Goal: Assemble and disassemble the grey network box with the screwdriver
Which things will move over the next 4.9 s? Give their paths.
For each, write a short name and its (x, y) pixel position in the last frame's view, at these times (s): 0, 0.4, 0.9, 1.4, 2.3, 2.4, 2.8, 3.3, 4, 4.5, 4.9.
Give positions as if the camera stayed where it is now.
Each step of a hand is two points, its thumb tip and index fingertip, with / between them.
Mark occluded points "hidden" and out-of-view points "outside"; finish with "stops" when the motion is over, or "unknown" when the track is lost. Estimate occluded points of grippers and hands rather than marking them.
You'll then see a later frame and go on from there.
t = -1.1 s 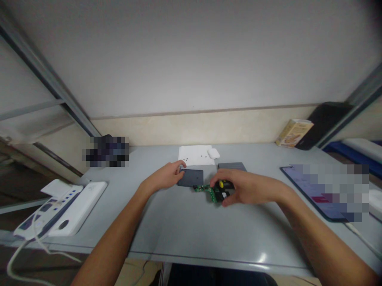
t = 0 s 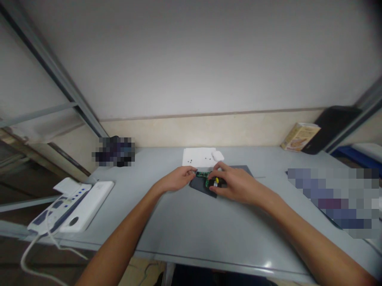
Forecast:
black and yellow screwdriver: (222, 182) (220, 186) (220, 186) (221, 187) (234, 155) (230, 154) (224, 153) (224, 154) (220, 156) (221, 157) (226, 157)
tiny black screw: (210, 160) (210, 160) (210, 160) (210, 160) (210, 160) (210, 160) (210, 160) (210, 159) (198, 165) (198, 166) (197, 174)
left hand: (198, 175)/(199, 178) (198, 175)/(199, 177) (197, 176)/(196, 176) (198, 177)/(196, 177) (214, 200)/(216, 180) (214, 199)/(215, 182) (216, 198)/(215, 179) (200, 165)/(205, 167) (199, 168)/(200, 167) (200, 168)/(201, 168) (207, 173)/(207, 170)
right hand: (213, 188)/(209, 181) (214, 194)/(210, 184) (211, 193)/(208, 183) (213, 194)/(209, 185) (240, 145)/(235, 143) (235, 148)/(231, 144) (227, 154)/(225, 149) (226, 154)/(225, 150) (228, 152)/(226, 148) (229, 152)/(226, 148) (232, 149)/(229, 140)

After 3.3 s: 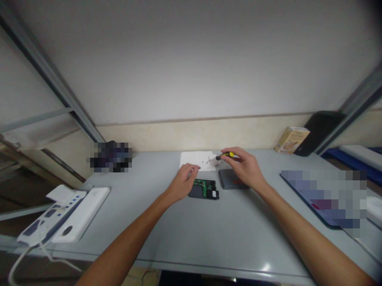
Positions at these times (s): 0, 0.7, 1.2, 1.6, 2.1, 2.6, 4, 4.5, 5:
black and yellow screwdriver: (220, 157) (217, 160) (217, 161) (222, 161) (222, 168) (220, 170) (214, 167) (222, 162) (222, 164)
tiny black screw: (207, 163) (195, 168) (195, 170) (194, 178) hidden hidden hidden hidden hidden
left hand: (197, 169)/(202, 170) (196, 171)/(197, 170) (197, 172)/(198, 172) (204, 177)/(204, 173) (214, 199)/(213, 181) (215, 198)/(213, 183) (214, 198)/(213, 182) (215, 200)/(214, 182) (215, 199)/(212, 186)
right hand: (222, 158)/(221, 153) (224, 156)/(222, 151) (224, 156)/(222, 151) (227, 153)/(224, 144) (221, 161)/(219, 155) (218, 164)/(216, 158) (215, 162)/(207, 160) (215, 158)/(215, 159) (217, 156)/(214, 161)

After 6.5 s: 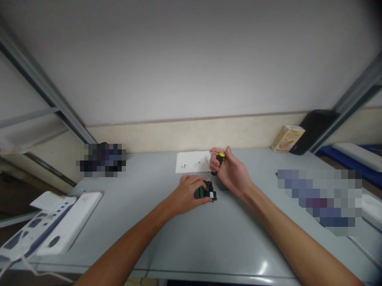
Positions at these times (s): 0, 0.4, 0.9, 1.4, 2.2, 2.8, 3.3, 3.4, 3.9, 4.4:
left hand: (212, 201)/(206, 192) (212, 204)/(209, 181) stops
right hand: (225, 148)/(216, 154) (224, 148)/(217, 154) (224, 148)/(213, 153) (222, 150)/(215, 155) (224, 149)/(217, 151) (221, 151)/(217, 155) (218, 157)/(220, 158) (220, 153)/(221, 158) (224, 148)/(219, 152) (227, 146)/(214, 149)

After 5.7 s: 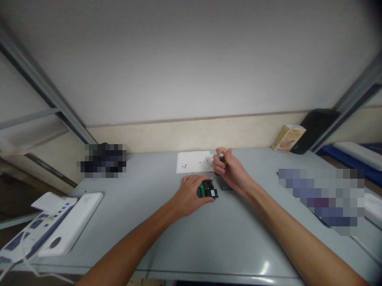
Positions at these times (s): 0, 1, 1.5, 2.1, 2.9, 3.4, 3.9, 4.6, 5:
black and yellow screwdriver: (220, 165) (216, 167) (217, 169) (218, 166) (216, 156) (217, 157) (217, 158) (216, 161) (212, 166)
tiny black screw: (200, 162) (200, 162) (200, 162) (200, 162) (200, 162) (194, 170) (193, 171) (191, 179) (193, 182)
left hand: (214, 201)/(211, 181) (214, 201)/(211, 179) (213, 201)/(212, 180) (214, 204)/(212, 180) (189, 169)/(191, 171) (193, 173)/(194, 168) (194, 173)/(195, 173) (195, 177)/(197, 175) (186, 175)/(192, 177)
right hand: (225, 149)/(219, 154) (223, 151)/(216, 154) (221, 159)/(219, 159) (217, 156)/(217, 158) (219, 153)/(217, 152) (225, 147)/(220, 151) (226, 147)/(220, 151) (220, 152)/(218, 155) (215, 156)/(213, 160)

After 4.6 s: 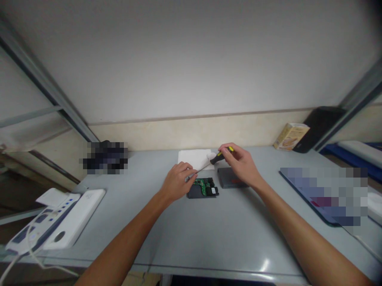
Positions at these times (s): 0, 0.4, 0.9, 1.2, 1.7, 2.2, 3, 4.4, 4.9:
black and yellow screwdriver: (217, 159) (213, 164) (211, 165) (210, 166) (199, 165) (196, 165) (200, 162) stops
left hand: (196, 175)/(198, 173) (187, 173)/(192, 175) (189, 176)/(195, 181) stops
right hand: (222, 150)/(219, 153) (216, 154)/(214, 158) (214, 156)/(212, 159) (213, 157)/(210, 158) (198, 160)/(194, 154) (190, 157)/(196, 157) (205, 145)/(197, 143) (198, 152)/(199, 158) (202, 149)/(199, 155)

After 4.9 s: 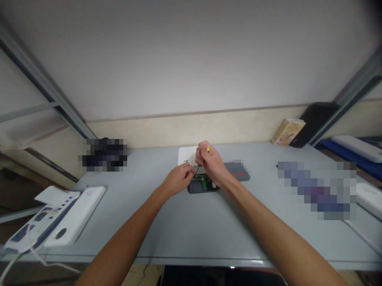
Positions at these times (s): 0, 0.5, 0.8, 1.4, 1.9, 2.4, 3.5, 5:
black and yellow screwdriver: (203, 159) (203, 158) (203, 160) (202, 161) (204, 161) (204, 159) (242, 171) hidden
dark grey network box base: (202, 184) (202, 184) (202, 184) (202, 184) (202, 184) (202, 184) (203, 184) (210, 189)
grey network box cover with red lettering: (236, 172) (236, 172) (236, 172) (236, 172) (236, 172) (236, 172) (231, 173) (212, 181)
left hand: (191, 173)/(195, 179) (192, 172)/(196, 177) (191, 173)/(195, 177) (191, 172)/(195, 177) (191, 172)/(194, 178) (192, 172)/(195, 178) (198, 195)/(205, 171) (208, 192)/(209, 175)
right hand: (204, 143)/(200, 150) (210, 139)/(202, 144) (202, 147)/(206, 150) (203, 144)/(201, 149) (205, 143)/(199, 149) (207, 143)/(198, 148) (237, 181)/(226, 167) unknown

